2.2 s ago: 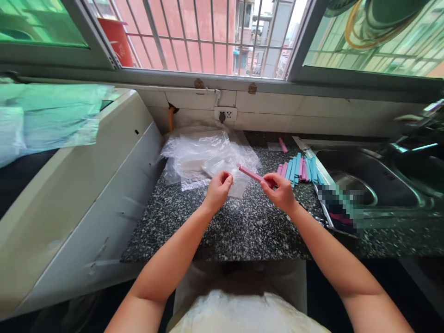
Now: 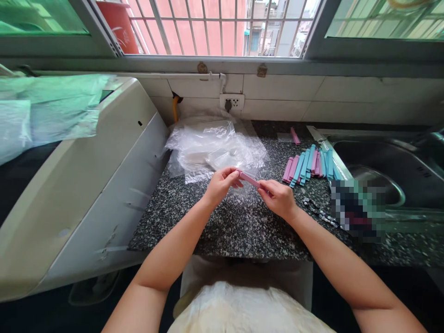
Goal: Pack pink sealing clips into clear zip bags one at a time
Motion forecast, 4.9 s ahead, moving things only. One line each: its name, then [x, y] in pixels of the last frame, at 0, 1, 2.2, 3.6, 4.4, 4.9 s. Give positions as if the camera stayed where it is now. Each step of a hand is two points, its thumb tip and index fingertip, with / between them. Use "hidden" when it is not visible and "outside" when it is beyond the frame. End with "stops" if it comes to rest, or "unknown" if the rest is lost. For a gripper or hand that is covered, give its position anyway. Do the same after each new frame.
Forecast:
small clear zip bag: [241, 186] [244, 192] [246, 194] [244, 193] [244, 193] [241, 189]
pink sealing clip: [249, 179] [253, 184] [254, 186] [254, 185] [255, 186] [258, 184]
left hand: [241, 172]/[242, 174] [245, 176]/[246, 180] [248, 179]/[248, 183] [248, 178]/[247, 182] [247, 177]/[245, 180] [244, 173]/[241, 176]
right hand: [259, 188]/[256, 184] [257, 190]/[259, 187] [261, 193]/[260, 189] [261, 193]/[259, 189] [262, 194]/[263, 188] [264, 191]/[266, 187]

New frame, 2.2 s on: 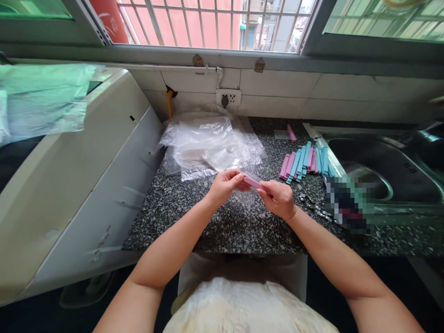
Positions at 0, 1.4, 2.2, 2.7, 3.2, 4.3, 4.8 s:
small clear zip bag: [244, 191] [243, 190] [242, 190] [239, 186] [238, 184] [234, 180] [234, 180]
pink sealing clip: [252, 182] [252, 181] [254, 183] [256, 181] [256, 179] [271, 177] [271, 177]
left hand: [246, 176]/[246, 179] [246, 175]/[245, 178] [245, 173]/[243, 177] [242, 170]/[239, 173] [238, 166]/[235, 170] [233, 162]/[230, 167] [233, 163]/[228, 167]
right hand: [259, 190]/[258, 186] [259, 190]/[258, 186] [260, 190]/[261, 184] [262, 188]/[264, 183] [267, 186]/[268, 180] [274, 180]/[274, 176] [271, 179]/[273, 177]

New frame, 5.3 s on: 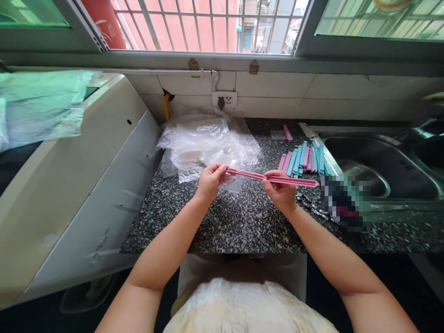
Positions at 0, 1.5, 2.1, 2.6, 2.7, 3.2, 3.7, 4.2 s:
small clear zip bag: [232, 181] [234, 180] [236, 181] [238, 182] [239, 182] [241, 184] stops
pink sealing clip: [268, 178] [269, 175] [270, 173] [265, 177] [265, 177] [263, 180] [261, 181] [258, 183]
left hand: [230, 165]/[227, 169] [233, 169]/[228, 166] [236, 170]/[230, 171] [238, 169]/[231, 171] [239, 170]/[229, 171] [240, 171]/[236, 172] [238, 170]/[235, 173] [237, 173]/[233, 174]
right hand: [264, 179]/[265, 176] [265, 177]/[266, 174] [266, 175]/[268, 172] [261, 179]/[263, 176] [261, 179]/[262, 176] [260, 181]/[261, 179] [257, 183]/[259, 181] [256, 186]/[256, 181]

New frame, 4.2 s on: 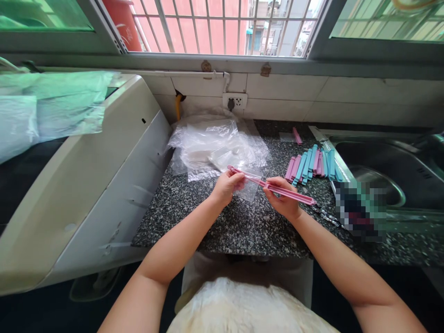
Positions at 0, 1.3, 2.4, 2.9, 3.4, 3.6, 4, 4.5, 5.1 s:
left hand: [246, 174]/[242, 175] [247, 173]/[243, 177] [255, 178]/[250, 181] [254, 178]/[251, 180] [254, 178]/[253, 180] [254, 178]/[251, 178] [252, 176]/[248, 178] [245, 172]/[242, 174] [246, 172]/[243, 174]
right hand: [265, 188]/[266, 183] [265, 190]/[258, 184] [266, 181]/[267, 183] [268, 179]/[269, 182] [268, 178]/[269, 180] [268, 179]/[267, 181] [266, 180]/[265, 181] [268, 183]/[273, 175] [271, 183]/[270, 178]

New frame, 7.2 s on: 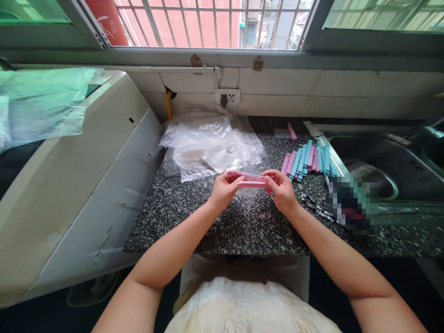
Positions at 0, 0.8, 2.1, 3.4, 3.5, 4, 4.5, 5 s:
small clear zip bag: [248, 186] [250, 188] [250, 186] [244, 195] stops
right hand: [263, 177]/[262, 177] [262, 176]/[265, 178] [264, 176]/[265, 177] [253, 189]/[252, 189] [252, 191]/[252, 191] stops

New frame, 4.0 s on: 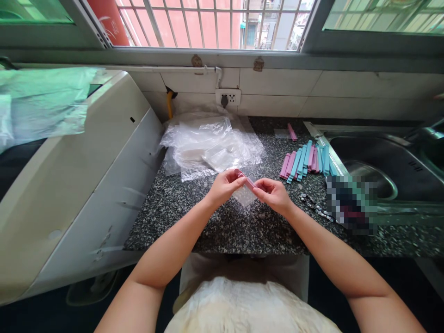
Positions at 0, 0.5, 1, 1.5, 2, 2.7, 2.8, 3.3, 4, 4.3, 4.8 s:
small clear zip bag: [245, 193] [244, 193] [244, 194] [243, 194] [243, 194] [243, 195] [243, 195] [243, 194] [245, 188] [253, 179] [253, 178]
pink sealing clip: [248, 182] [248, 183] [248, 183] [248, 183] [248, 183] [247, 184] [248, 184] [248, 183] [249, 179] [255, 169] [256, 169]
left hand: [250, 178]/[244, 183] [248, 177]/[244, 182] [248, 177]/[244, 182] [248, 177]/[243, 182] [247, 178]/[242, 182] [248, 178]/[243, 181] [247, 178]/[243, 180] [248, 178]/[244, 181] [245, 172]/[241, 177] [251, 181]/[245, 185] [255, 190]/[250, 189]
right hand: [252, 189]/[253, 191] [251, 189]/[253, 192] [251, 189]/[253, 192] [251, 191]/[253, 193] [251, 190]/[253, 193] [250, 190]/[253, 194] [250, 190]/[253, 194] [251, 190]/[253, 194] [255, 185]/[257, 188] [263, 179]/[265, 181] [264, 178]/[265, 180]

